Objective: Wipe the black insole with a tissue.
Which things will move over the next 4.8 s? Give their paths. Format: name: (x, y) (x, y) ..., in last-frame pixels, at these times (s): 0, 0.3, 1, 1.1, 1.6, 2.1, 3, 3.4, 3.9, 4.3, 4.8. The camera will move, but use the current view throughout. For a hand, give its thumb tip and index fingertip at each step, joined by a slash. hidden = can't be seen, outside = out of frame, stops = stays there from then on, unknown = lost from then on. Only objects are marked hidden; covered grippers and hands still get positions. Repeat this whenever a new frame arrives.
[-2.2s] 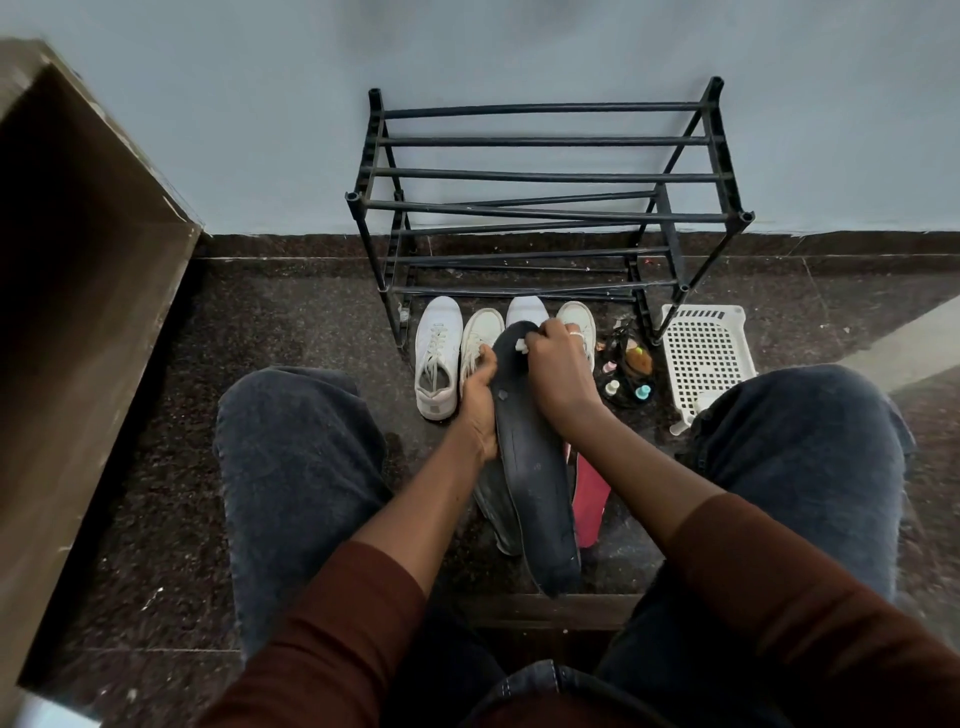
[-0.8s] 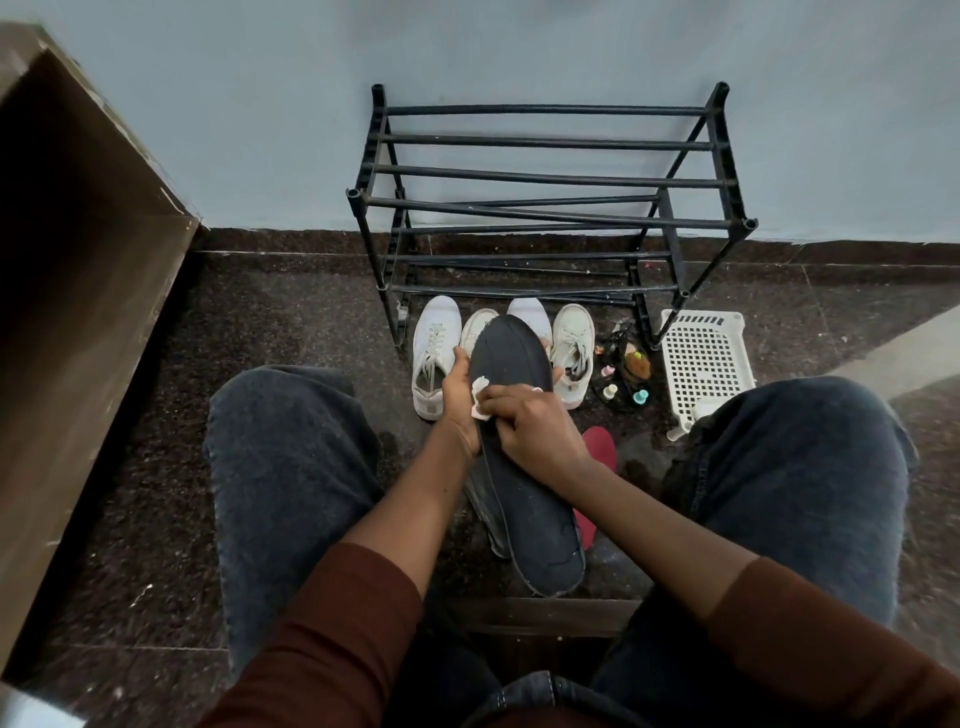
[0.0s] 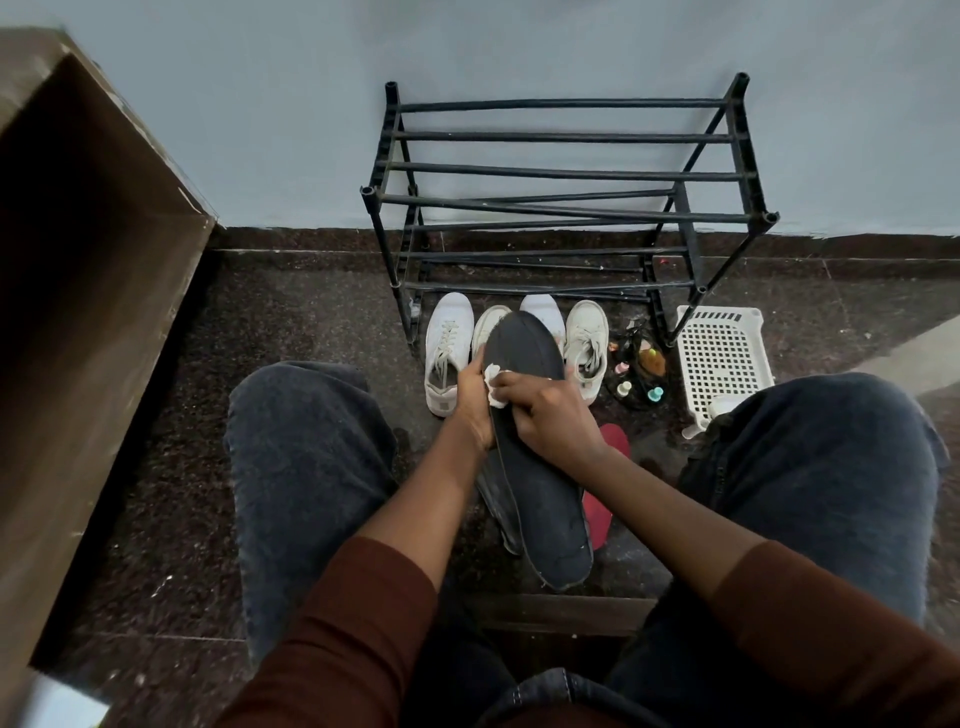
crumpled white tissue: (495, 384) (493, 377) (510, 355) (505, 373) (503, 349) (508, 347) (530, 318) (497, 371) (522, 325) (505, 354) (511, 342)
left hand: (486, 345)/(531, 354) (488, 345)/(525, 365) (487, 337)/(544, 356) (486, 335)/(538, 366) (498, 334)/(545, 350) (468, 331)/(539, 348) (477, 333)/(545, 342) (479, 339)/(533, 371) (485, 338)/(545, 348) stops
right hand: (517, 407)/(495, 410) (517, 401)/(493, 394) (530, 384)/(509, 375) (523, 404)/(505, 402) (520, 383)/(509, 369) (525, 374)/(511, 367) (537, 333)/(535, 317) (520, 396)/(498, 397) (528, 346)/(525, 323) (521, 384)/(506, 374) (521, 367)/(519, 362)

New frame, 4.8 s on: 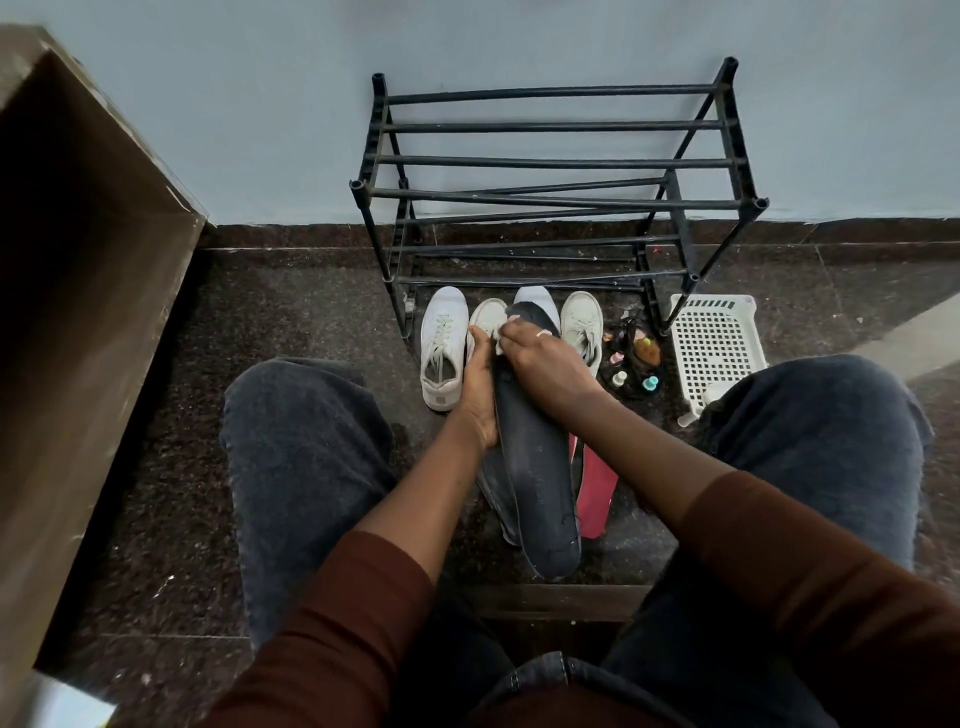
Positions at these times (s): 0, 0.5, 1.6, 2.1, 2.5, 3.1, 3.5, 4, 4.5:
black insole: (535, 441) (538, 443) (532, 443) (528, 444) (527, 440) (528, 435) (530, 437) (527, 430) (514, 415)
crumpled white tissue: (504, 333) (497, 352) (518, 310) (492, 371) (517, 323) (486, 366) (511, 314) (519, 328) (525, 358)
left hand: (481, 326)/(537, 336) (474, 326)/(533, 349) (489, 319)/(541, 333) (454, 324)/(525, 356) (467, 324)/(536, 336) (466, 318)/(525, 354) (488, 327)/(536, 339) (493, 327)/(537, 339) (477, 342)/(507, 341)
right hand: (514, 358)/(513, 353) (501, 368)/(497, 384) (520, 348)/(519, 336) (514, 395)/(500, 405) (526, 344)/(517, 333) (515, 395)/(507, 395) (514, 347)/(510, 337) (525, 351)/(524, 345) (534, 387)/(524, 373)

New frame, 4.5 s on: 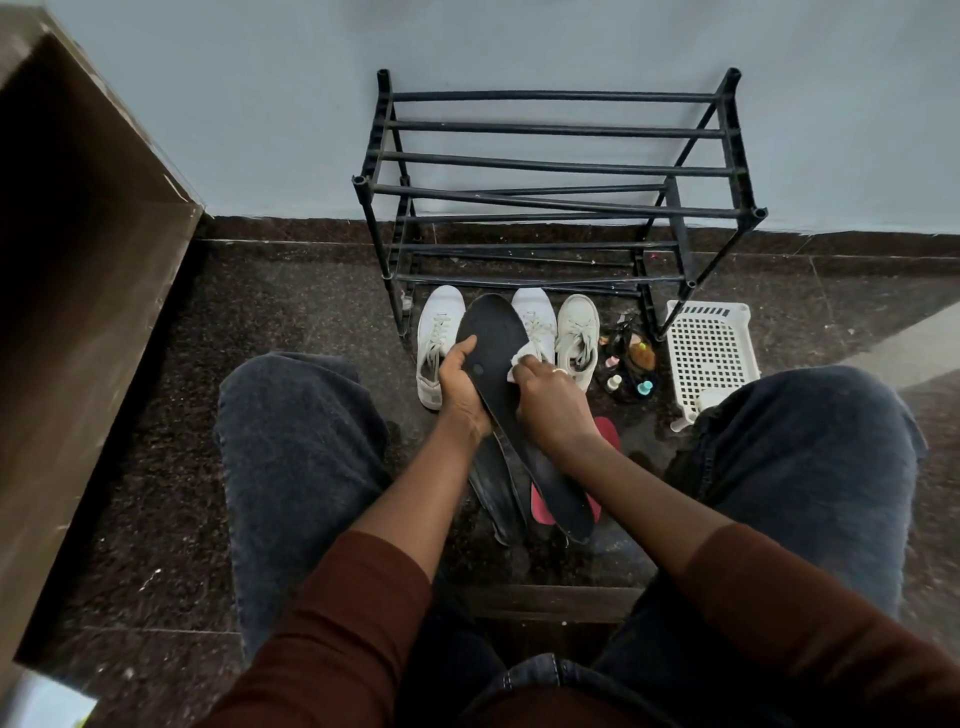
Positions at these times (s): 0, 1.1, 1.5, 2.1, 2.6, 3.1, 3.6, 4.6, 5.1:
black insole: (511, 416) (511, 414) (525, 439) (526, 396) (519, 359) (512, 324) (515, 320) (513, 319) (509, 329)
crumpled white tissue: (523, 359) (516, 369) (501, 308) (496, 266) (482, 257) (512, 199) (507, 196) (477, 237) (472, 237)
left hand: (476, 342)/(506, 341) (469, 349)/(497, 340) (449, 321)/(513, 328) (442, 264)/(523, 273) (436, 219)/(525, 252) (480, 228)/(535, 239) (471, 221)/(520, 227) (467, 239)/(520, 239) (481, 257)/(517, 264)
right hand: (532, 388)/(522, 374) (534, 394)/(520, 401) (496, 338)/(491, 333) (517, 316)/(495, 300) (511, 310)/(478, 288) (519, 228)/(507, 192) (505, 218)/(497, 185) (492, 248)/(469, 259) (490, 258)/(473, 265)

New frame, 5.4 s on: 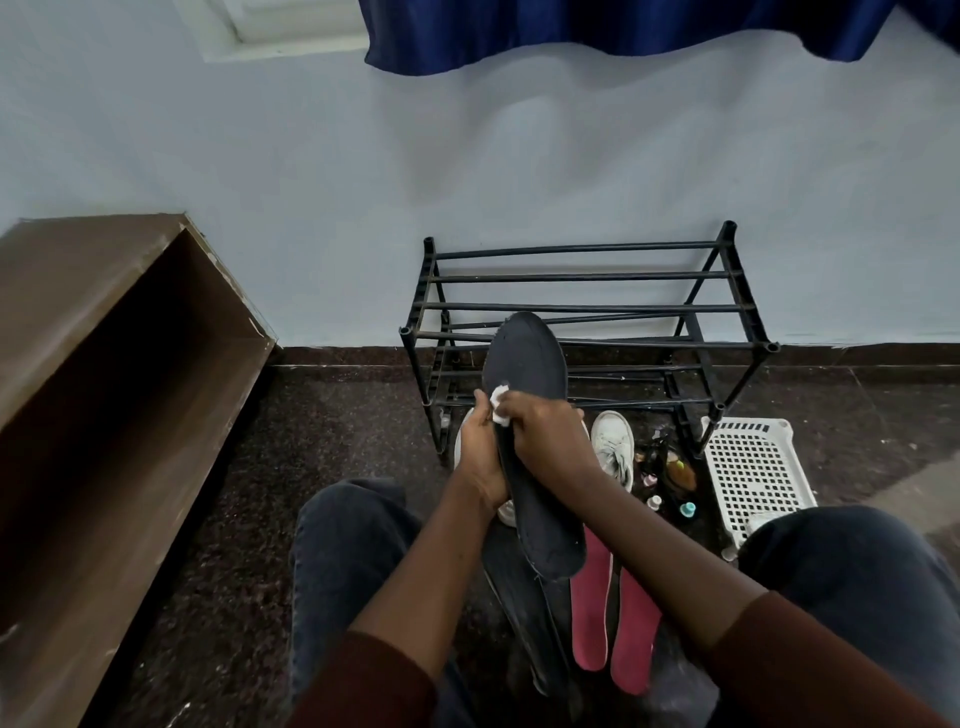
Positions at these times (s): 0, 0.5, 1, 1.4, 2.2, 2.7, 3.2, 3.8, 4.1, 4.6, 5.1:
black insole: (534, 447) (534, 449) (532, 433) (536, 442) (539, 436) (540, 436) (528, 423) (536, 420) (525, 416) (523, 421) (526, 410)
crumpled white tissue: (499, 404) (503, 386) (518, 409) (518, 337) (534, 308) (536, 362) (551, 396) (548, 361) (551, 413) (541, 408) (547, 427)
left hand: (479, 391)/(532, 392) (487, 376)/(540, 388) (478, 371)/(544, 382) (488, 373)/(559, 386) (499, 365)/(559, 382) (499, 368)/(560, 386) (488, 374)/(541, 383) (497, 380)/(540, 378) (479, 380)/(526, 380) (473, 382)/(531, 384) (492, 369)/(534, 378)
right hand: (518, 420)/(500, 420) (509, 402)/(503, 410) (534, 436)/(517, 423) (525, 361)/(516, 338) (543, 336)/(534, 309) (546, 390)/(540, 382) (553, 453)/(551, 434) (551, 371)/(551, 362) (549, 432)/(547, 426) (549, 430)/(540, 410) (560, 434)/(545, 416)

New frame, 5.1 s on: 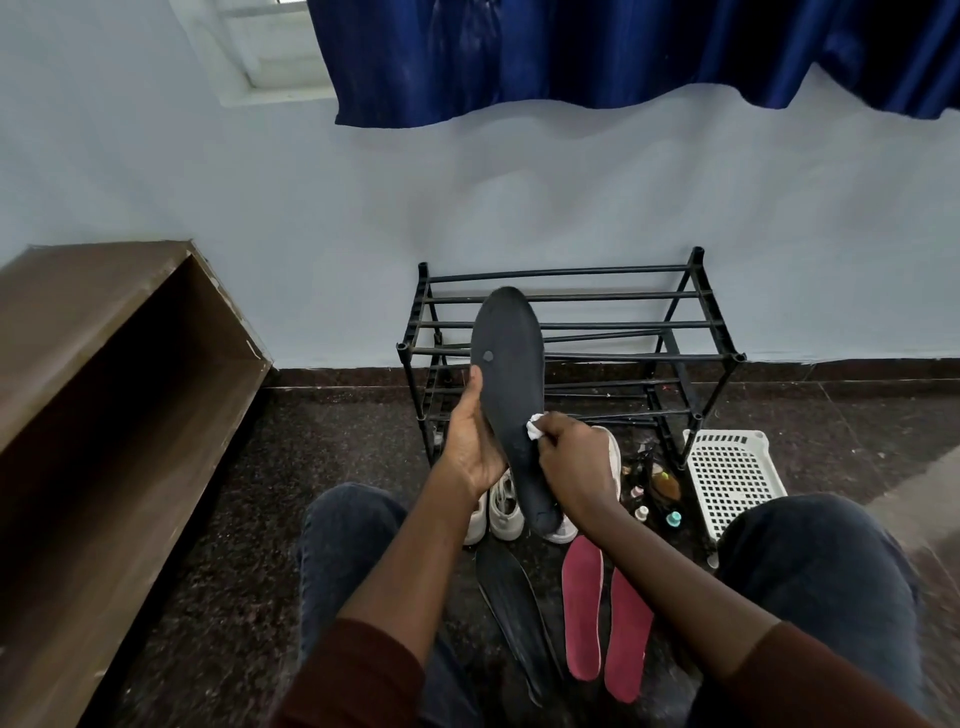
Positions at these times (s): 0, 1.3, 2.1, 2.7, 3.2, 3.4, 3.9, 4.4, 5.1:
black insole: (516, 411) (504, 395) (527, 399) (523, 393) (514, 390) (521, 388) (501, 384) (521, 412) (527, 460)
crumpled white tissue: (535, 426) (502, 438) (517, 408) (516, 423) (516, 428) (526, 387) (514, 459) (522, 406) (552, 421)
left hand: (485, 374)/(523, 383) (467, 387)/(525, 387) (501, 394)/(545, 397) (485, 391)/(548, 400) (496, 387)/(543, 407) (498, 389)/(543, 398) (472, 384)/(526, 393) (489, 418)/(546, 425) (509, 464)/(551, 479)
right hand: (547, 432)/(533, 417) (514, 487)/(497, 458) (534, 410)/(529, 371) (537, 433)/(516, 395) (533, 443)/(520, 407) (546, 389)/(536, 361) (530, 468)/(517, 441) (539, 405)/(531, 385) (556, 427)/(550, 406)

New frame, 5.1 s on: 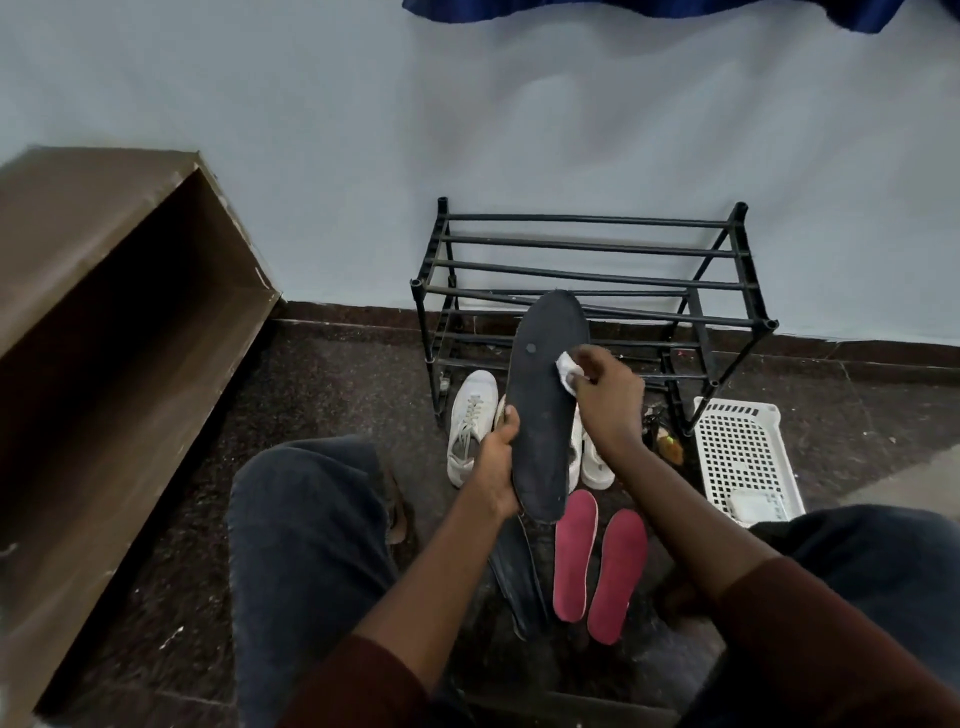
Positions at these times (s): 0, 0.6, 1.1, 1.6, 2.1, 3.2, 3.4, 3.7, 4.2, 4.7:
black insole: (543, 405) (482, 489) (459, 529) (449, 538) (444, 527) (444, 527) (444, 527) (444, 527) hidden hidden
black insole: (516, 564) (516, 564) (516, 564) (516, 564) (506, 553) (510, 504) (518, 472) (527, 420) (538, 347) (545, 349)
crumpled white tissue: (569, 371) (498, 492) (477, 551) (464, 557) (528, 559) (525, 523) (530, 489) (550, 436) (515, 399) (518, 378)
left hand: (520, 411)/(561, 429) (475, 517)/(483, 508) (452, 553)/(446, 550) (445, 568)/(437, 569) (473, 554)/(477, 557) (476, 495)/(524, 505) (500, 467)/(543, 478) (496, 410)/(554, 420) (525, 334)/(564, 345) (515, 347)/(569, 363)
right hand: (573, 377)/(568, 355) (506, 507)/(504, 512) (476, 563)/(469, 550) (464, 557)/(465, 543) (528, 561)/(527, 553) (532, 533)/(526, 531) (537, 508)/(530, 499) (552, 448)/(544, 436) (538, 414)/(514, 407) (538, 398)/(513, 393)

